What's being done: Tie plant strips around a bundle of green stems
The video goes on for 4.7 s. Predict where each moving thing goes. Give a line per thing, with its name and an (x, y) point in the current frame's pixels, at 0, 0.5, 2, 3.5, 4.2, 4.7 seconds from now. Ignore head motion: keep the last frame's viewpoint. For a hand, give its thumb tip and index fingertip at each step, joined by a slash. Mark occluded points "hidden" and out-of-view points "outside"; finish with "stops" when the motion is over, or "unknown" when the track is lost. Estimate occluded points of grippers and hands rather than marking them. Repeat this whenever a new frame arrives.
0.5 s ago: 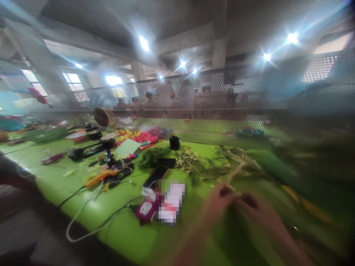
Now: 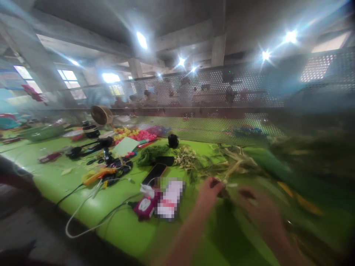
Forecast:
bundle of green stems with plant strips: (231, 171) (230, 172) (229, 170) (233, 170) (241, 173) (241, 170)
left hand: (225, 182)/(221, 185) (226, 183)/(224, 190) (236, 196)/(233, 197) (231, 193)/(231, 190) (234, 200)/(232, 200) (233, 193)/(227, 193)
right hand: (239, 194)/(238, 191) (232, 197)/(228, 195) (238, 192)/(238, 195) (236, 194)/(236, 196) (245, 191)/(243, 191) (240, 192)/(239, 197)

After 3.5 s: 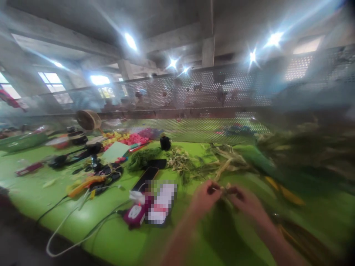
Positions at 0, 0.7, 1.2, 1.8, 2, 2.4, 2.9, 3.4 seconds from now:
bundle of green stems with plant strips: (222, 170) (230, 172) (229, 169) stops
left hand: (221, 192)/(221, 190) (223, 200)/(222, 199) (222, 192)/(218, 193) (223, 193)/(219, 193) (220, 189)/(217, 189) (223, 190)/(222, 194) (231, 200)/(225, 200) (223, 190)/(221, 189)
right hand: (225, 193)/(226, 195) (234, 189)/(232, 190) (229, 191)/(229, 196) (230, 197)/(223, 184) (228, 192)/(226, 195) (228, 190)/(231, 201) (232, 187)/(236, 198) (230, 191)/(228, 191)

